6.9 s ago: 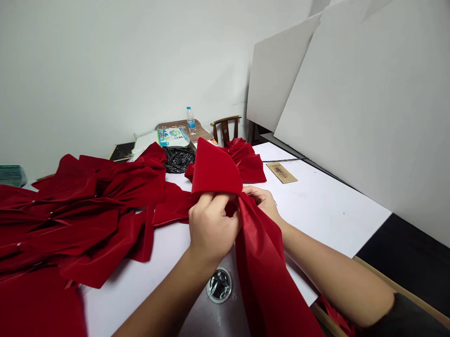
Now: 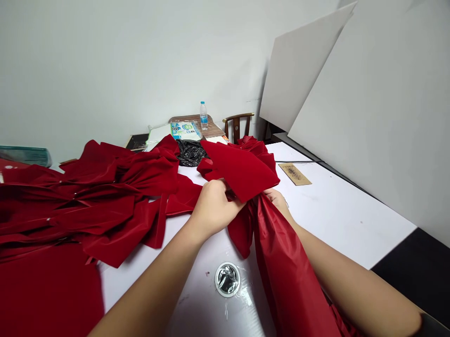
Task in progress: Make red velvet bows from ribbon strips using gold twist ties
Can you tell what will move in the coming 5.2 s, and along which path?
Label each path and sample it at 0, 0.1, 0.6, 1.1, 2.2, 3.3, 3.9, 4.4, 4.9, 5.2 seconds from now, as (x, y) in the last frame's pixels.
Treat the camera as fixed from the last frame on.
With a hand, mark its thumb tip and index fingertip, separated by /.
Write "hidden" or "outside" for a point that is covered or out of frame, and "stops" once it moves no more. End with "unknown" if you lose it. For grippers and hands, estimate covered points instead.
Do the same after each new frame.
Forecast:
left hand: (246, 196)/(247, 195) (245, 196)/(250, 193) (249, 198)/(251, 196) (249, 197)/(248, 193) (239, 192)/(236, 191) (238, 192)/(240, 192) (243, 197)/(246, 193) (244, 197)/(244, 195) (246, 194)/(244, 192) (248, 198)/(243, 199)

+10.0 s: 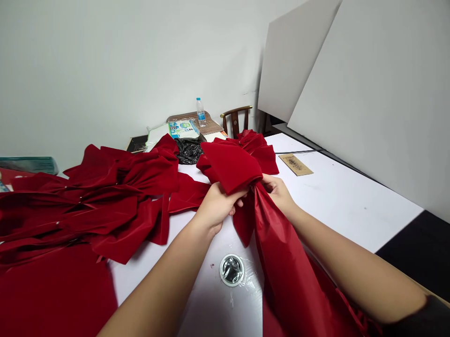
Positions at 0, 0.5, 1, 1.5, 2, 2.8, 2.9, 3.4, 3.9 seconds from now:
red velvet bow with long tails: (258, 193) (262, 195) (259, 198) (263, 193) (253, 158) (243, 189) (243, 189) (243, 195) (241, 198)
left hand: (252, 189)/(247, 189) (253, 193)/(248, 189) (247, 194)/(240, 184) (219, 168)/(216, 176) (181, 157)/(183, 166) (224, 177)/(218, 181) (221, 177)/(218, 181) (218, 175)/(218, 186) (223, 177)/(221, 188)
right hand: (248, 190)/(249, 190) (244, 193)/(241, 186) (244, 199)/(247, 198) (253, 184)/(256, 182) (263, 139)/(250, 137) (241, 166)/(232, 178) (240, 168)/(234, 181) (244, 175)/(230, 185) (236, 191)/(237, 188)

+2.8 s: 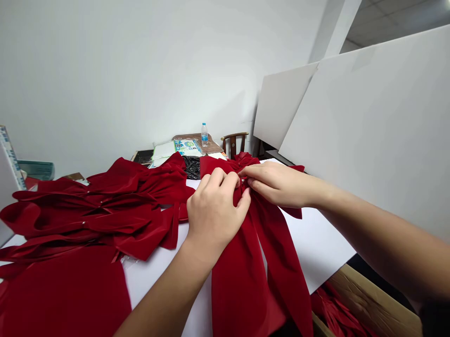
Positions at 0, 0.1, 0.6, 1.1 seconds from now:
right hand: (251, 181)/(244, 189) (250, 183)/(245, 191) (253, 187)/(243, 194) (249, 196)/(248, 196)

